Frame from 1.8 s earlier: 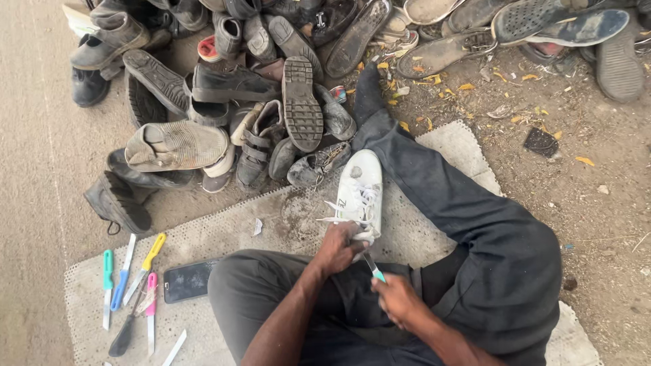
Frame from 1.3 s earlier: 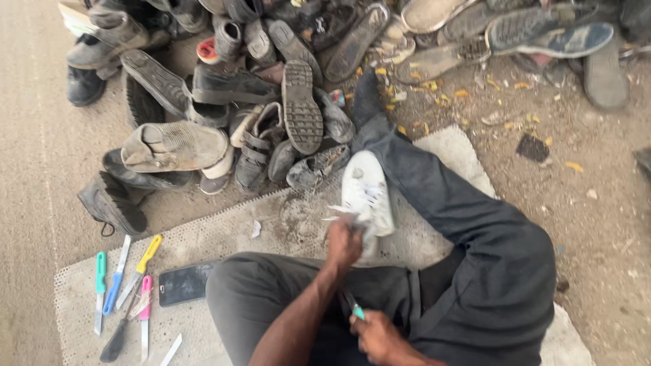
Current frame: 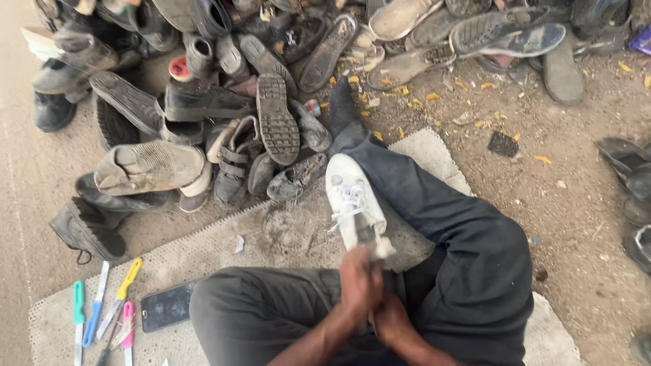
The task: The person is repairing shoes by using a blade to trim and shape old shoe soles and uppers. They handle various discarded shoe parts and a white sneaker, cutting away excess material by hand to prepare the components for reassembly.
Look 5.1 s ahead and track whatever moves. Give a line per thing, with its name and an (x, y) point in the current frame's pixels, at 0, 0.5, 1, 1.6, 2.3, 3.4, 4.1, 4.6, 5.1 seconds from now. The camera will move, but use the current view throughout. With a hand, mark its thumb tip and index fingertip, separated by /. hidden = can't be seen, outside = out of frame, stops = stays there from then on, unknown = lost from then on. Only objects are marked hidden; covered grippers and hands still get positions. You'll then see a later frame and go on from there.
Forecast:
white sneaker (with its sole): (354, 205) (345, 223) (336, 236) (288, 215) (287, 218) (292, 213) (297, 213) (312, 213) (316, 218)
teal-handled knife: (379, 301) (383, 299) (387, 297) (352, 218) (346, 251) (338, 226) (329, 264) (346, 248) (345, 246)
left hand: (379, 260)/(379, 249) (404, 266)/(396, 259) (382, 292)/(376, 278) (341, 211)/(336, 207) (335, 201)/(335, 200) (333, 201)/(327, 197) (330, 192)/(331, 190) (344, 196)/(331, 187) (336, 196)/(329, 198)
right hand: (371, 300)/(370, 306) (384, 287)/(384, 307) (384, 289)/(382, 302) (355, 221)/(360, 227) (343, 257)/(348, 267) (336, 233)/(339, 249) (326, 268)/(330, 285) (342, 251)/(346, 251) (347, 255)/(354, 269)

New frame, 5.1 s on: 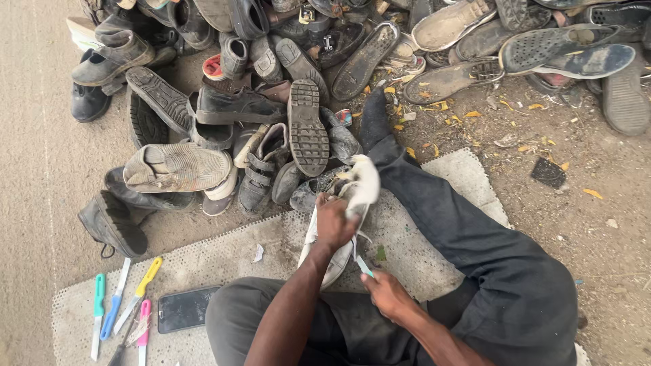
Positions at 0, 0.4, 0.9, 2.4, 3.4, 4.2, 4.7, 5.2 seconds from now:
white sneaker (with its sole): (336, 234) (336, 239) (335, 233) (342, 224) (346, 228) (347, 225) stops
teal-handled knife: (363, 265) (357, 254) (348, 263) (377, 256) (379, 267) (362, 341) (374, 281) (358, 300)
left hand: (358, 213)/(351, 214) (349, 204)/(341, 216) (343, 198)/(337, 208) (356, 254)/(347, 258) (357, 242)/(355, 245) (347, 225)/(351, 235) (348, 225)/(354, 233) (331, 221)/(340, 219)
right hand: (365, 275)/(371, 291) (356, 260)/(358, 274) (347, 270)/(352, 284) (376, 261)/(380, 266) (378, 271)/(382, 270) (359, 342)/(359, 346) (370, 287)/(367, 291) (359, 309)/(357, 309)

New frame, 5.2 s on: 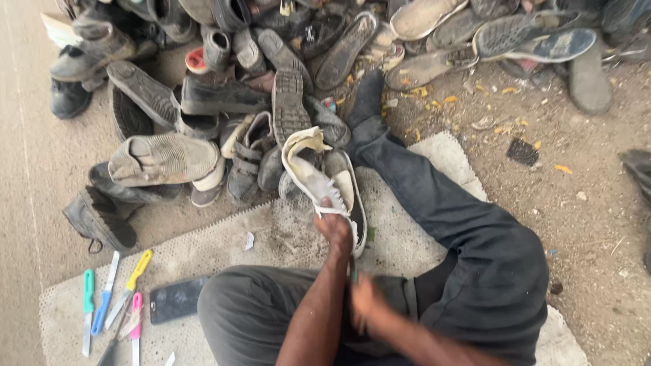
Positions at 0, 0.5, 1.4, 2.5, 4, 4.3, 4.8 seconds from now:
white sneaker (with its sole): (341, 201) (341, 201) (343, 223) (304, 227) (319, 224) (322, 221) (336, 219)
teal-handled knife: (353, 274) (364, 272) hidden (364, 220) (348, 236) (349, 253) (368, 222)
white laced sneaker upper: hidden (314, 184) (296, 254) (286, 234) (287, 239) (291, 239) (327, 222)
left hand: (323, 200)/(332, 198) (331, 207)/(311, 196) (373, 265)/(370, 263) (347, 201)/(339, 204) (335, 187)/(331, 193) (320, 181)/(322, 187) (348, 184)/(318, 174)
right hand: (354, 283)/(353, 283) (355, 274)/(357, 280) (384, 271)/(391, 276) (368, 229)/(375, 236) (340, 236)/(342, 243) (345, 257)/(347, 266) (367, 224)/(371, 221)

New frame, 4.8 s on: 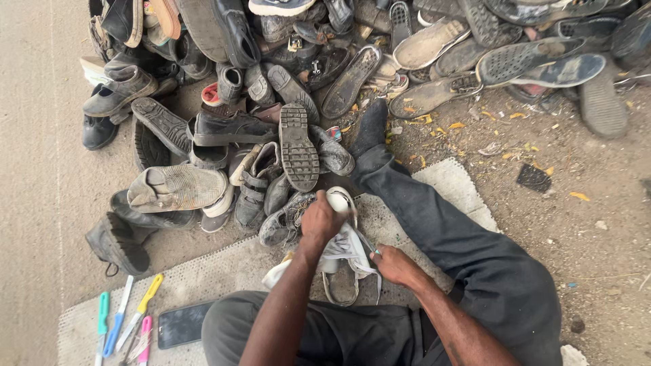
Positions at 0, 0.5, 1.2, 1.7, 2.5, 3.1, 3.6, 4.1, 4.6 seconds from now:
teal-handled knife: (374, 251) (365, 245) (366, 274) (368, 280) (375, 301) (405, 252) (387, 259) (378, 270) (374, 278)
white laced sneaker upper: (331, 250) (331, 248) (324, 247) (325, 246) (327, 246) (306, 232) hidden hidden hidden
dark grey insole: hidden hidden hidden hidden hidden (341, 250) (341, 250) (344, 236) (341, 234)
left hand: (352, 213)/(324, 202) (346, 209)/(335, 211) (345, 206)/(338, 207) (340, 202)/(339, 206) (335, 197)/(336, 202) (299, 199)/(274, 194) (358, 243)/(343, 229) (353, 270)/(329, 239) (357, 272)/(327, 238)
right hand: (372, 253)/(377, 250) (363, 246)/(368, 250) (365, 280)/(369, 291) (370, 290)/(376, 302) (370, 301)/(378, 311) (394, 260)/(394, 267) (387, 266)/(382, 266) (377, 276)/(375, 258) (372, 280)/(372, 266)

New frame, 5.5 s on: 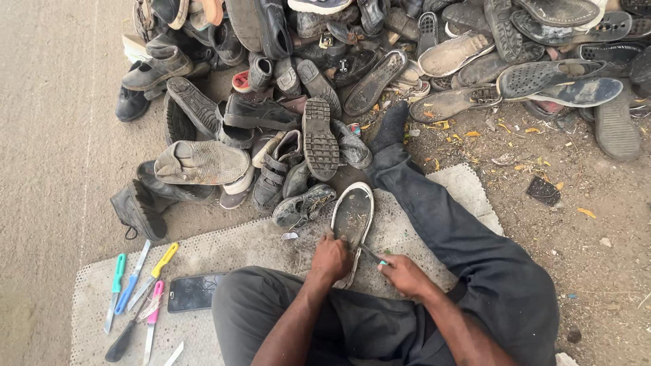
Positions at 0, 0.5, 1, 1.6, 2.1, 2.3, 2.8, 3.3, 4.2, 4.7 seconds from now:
white sneaker (with its sole): (349, 232) (346, 228) (353, 233) (356, 218) (366, 266) (375, 260) hidden hidden hidden hidden
teal-handled knife: (380, 261) (372, 260) (381, 260) (397, 234) (415, 229) (436, 205) (423, 209) (403, 222) (392, 226) (378, 241)
small worn grey shoe: (304, 205) (304, 205) (304, 205) (304, 205) (304, 205) (304, 205) (304, 198) (324, 202) (350, 218) (355, 208)
dark grey insole: (350, 226) (346, 223) (337, 230) hidden hidden hidden hidden hidden hidden hidden
left hand: (350, 251)/(340, 237) (358, 262)/(345, 238) (339, 242)/(334, 240) (370, 258)/(339, 223) (334, 310)/(340, 263) (317, 278)/(308, 247) (298, 210)/(280, 197) (323, 220)/(305, 213) (351, 241)/(335, 223) (359, 223)/(339, 206)
right hand: (379, 267)/(374, 255) (386, 262)/(371, 249) (381, 265)/(380, 255) (390, 241)/(392, 242) (402, 239)/(400, 232) (428, 214)/(425, 205) (418, 228)/(413, 219) (396, 229)/(397, 230) (393, 232)/(392, 227) (381, 247)/(381, 230)

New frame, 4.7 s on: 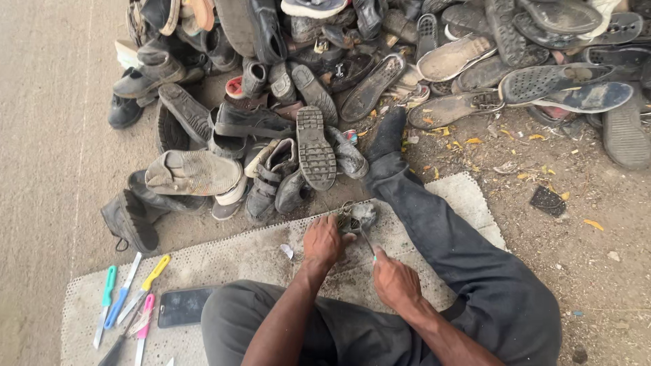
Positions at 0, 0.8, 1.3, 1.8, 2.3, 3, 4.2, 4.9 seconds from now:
teal-handled knife: (373, 256) (371, 256) (372, 247) (363, 252) (359, 251) (355, 247) (353, 240) (351, 263)
left hand: (355, 237)/(334, 218) (355, 229)/(339, 218) (355, 229)/(338, 213) (350, 222)/(337, 214) (348, 222)/(338, 214) (344, 224)/(333, 222) (353, 210)/(340, 186) (348, 207)/(340, 189)
right hand: (377, 263)/(377, 245) (377, 275)/(376, 249) (371, 249)/(369, 238) (363, 260)/(360, 248) (356, 256)/(353, 247) (353, 252)/(354, 245) (353, 243)/(354, 235) (351, 271)/(352, 258)

